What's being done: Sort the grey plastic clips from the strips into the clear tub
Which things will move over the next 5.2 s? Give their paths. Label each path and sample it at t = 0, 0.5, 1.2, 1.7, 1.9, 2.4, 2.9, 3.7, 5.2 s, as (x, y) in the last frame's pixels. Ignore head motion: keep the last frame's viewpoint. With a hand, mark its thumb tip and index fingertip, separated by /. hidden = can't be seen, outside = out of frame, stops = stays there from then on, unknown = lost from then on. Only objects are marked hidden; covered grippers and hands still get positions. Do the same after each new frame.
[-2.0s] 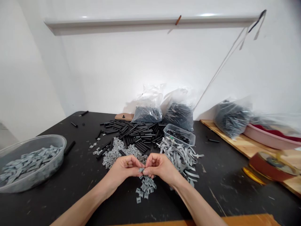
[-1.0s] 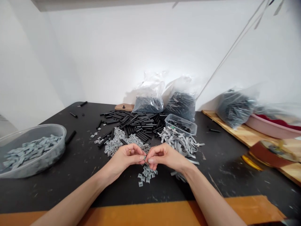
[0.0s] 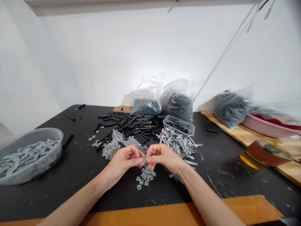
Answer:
grey strip with plastic clip: (144, 160) (144, 161) (142, 163) (141, 154) (139, 154) (141, 155) stops
left hand: (143, 159)/(138, 158) (144, 160)/(139, 159) (142, 159)/(138, 157) (135, 150)/(135, 146) (141, 155)/(143, 150) (141, 153)/(141, 154) (145, 158)/(141, 158) (143, 156)/(141, 155) (144, 157)/(144, 156)
right hand: (147, 161)/(148, 159) (146, 163)/(147, 161) (143, 163)/(143, 162) (147, 155)/(148, 156) (147, 155)/(148, 155) (144, 158)/(144, 153) (145, 158)/(142, 156) (144, 160)/(146, 157) (144, 157)/(146, 150)

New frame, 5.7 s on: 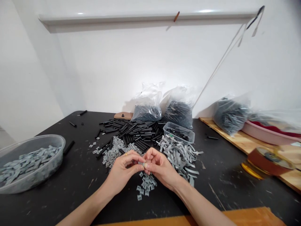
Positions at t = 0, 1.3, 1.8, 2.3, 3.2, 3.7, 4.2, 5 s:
grey strip with plastic clip: (144, 164) (143, 164) (142, 162) (141, 160) (141, 160) (140, 162) (53, 133) hidden
left hand: (145, 165)/(145, 164) (144, 165)/(141, 168) (142, 161)/(139, 168) (138, 157)/(137, 163) (138, 157)/(139, 155) (141, 161)/(140, 165) (55, 130)/(51, 129) (126, 167)/(129, 167)
right hand: (146, 166)/(149, 160) (145, 167)/(150, 160) (144, 166)/(148, 159) (144, 163)/(144, 156) (142, 160)/(142, 161) (141, 164)/(143, 165) (175, 158)/(172, 158) (157, 153)/(157, 155)

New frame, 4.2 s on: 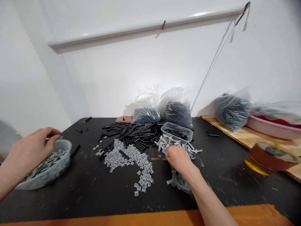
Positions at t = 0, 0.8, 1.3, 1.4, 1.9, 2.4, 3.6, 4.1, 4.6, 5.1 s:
small grey plastic clip: hidden (129, 165) (138, 156) (138, 156) (137, 156) (138, 158) (140, 161) stops
grey strip: hidden (154, 144) (141, 156) (141, 156) (140, 157) (139, 159) (141, 162) stops
left hand: (62, 134)/(60, 134) (125, 166)/(128, 166) (137, 155)/(134, 154) (137, 155)/(135, 154) (137, 155)/(134, 154) (138, 158)/(136, 156) (139, 159)/(138, 158) (137, 159)/(138, 158) (139, 162)/(138, 160) (140, 162)/(134, 162)
right hand: (172, 156)/(170, 157) (153, 152)/(153, 154) (141, 158)/(142, 155) (141, 158)/(142, 156) (141, 158)/(142, 158) (141, 160)/(140, 159) (142, 161)/(140, 159) (143, 163)/(141, 162) (141, 165)/(143, 167) (141, 165)/(144, 163)

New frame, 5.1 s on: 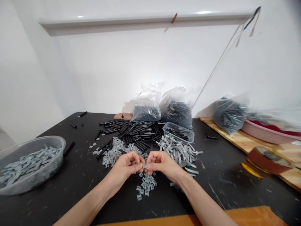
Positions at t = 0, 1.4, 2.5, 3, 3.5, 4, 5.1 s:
small grey plastic clip: (144, 166) (143, 165) (144, 161) (144, 160) (144, 162) stops
grey strip: (144, 166) (143, 166) (139, 159) (144, 160) (144, 163) stops
left hand: (145, 164)/(138, 164) (144, 164)/(140, 164) (141, 160)/(143, 156) (143, 158)/(143, 161) (144, 160)/(143, 160) (145, 161)/(143, 160) (147, 164)/(148, 162)
right hand: (146, 167)/(148, 166) (146, 166)/(146, 166) (147, 161)/(147, 163) (147, 162)/(146, 156) (148, 163)/(147, 164) (146, 163)/(147, 158) (147, 164)/(148, 157)

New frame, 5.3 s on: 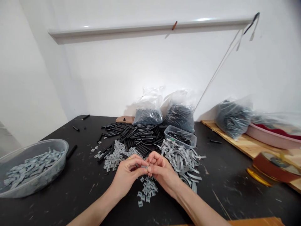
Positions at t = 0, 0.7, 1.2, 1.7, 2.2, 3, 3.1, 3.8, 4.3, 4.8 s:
left hand: (148, 168)/(149, 166) (148, 170)/(149, 169) (148, 168)/(145, 171) (144, 165)/(144, 169) (146, 164)/(144, 168) (145, 163)/(142, 167) (146, 163)/(143, 166) (104, 138)/(108, 136) (122, 161)/(125, 159) (135, 167)/(137, 169)
right hand: (148, 169)/(151, 163) (149, 171)/(154, 164) (149, 171)/(154, 164) (146, 165)/(143, 163) (147, 167)/(147, 165) (148, 163)/(144, 163) (147, 162)/(144, 163) (165, 154)/(161, 155) (172, 156)/(162, 155) (165, 152)/(161, 154)

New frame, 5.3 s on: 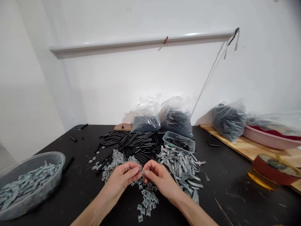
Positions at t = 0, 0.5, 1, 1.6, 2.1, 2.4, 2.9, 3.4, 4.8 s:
small grey plastic clip: (141, 169) (142, 172) (142, 174) (142, 175) (143, 178) stops
grey strip: (143, 172) (144, 173) (143, 174) (143, 175) (145, 179) (148, 177) (145, 180) stops
left hand: (139, 168)/(140, 168) (141, 172)/(138, 165) (142, 173)/(139, 168) (143, 175)/(140, 174) (143, 174)/(142, 173) (142, 172)/(140, 170) (143, 177)/(141, 174) (143, 176)/(140, 175) (144, 176)/(134, 180)
right hand: (144, 170)/(144, 172) (146, 171)/(145, 169) (144, 173)/(146, 168) (144, 176)/(147, 166) (146, 174)/(146, 173) (148, 177)/(143, 175) (147, 186)/(145, 184) (147, 182)/(147, 179) (146, 179)/(147, 179)

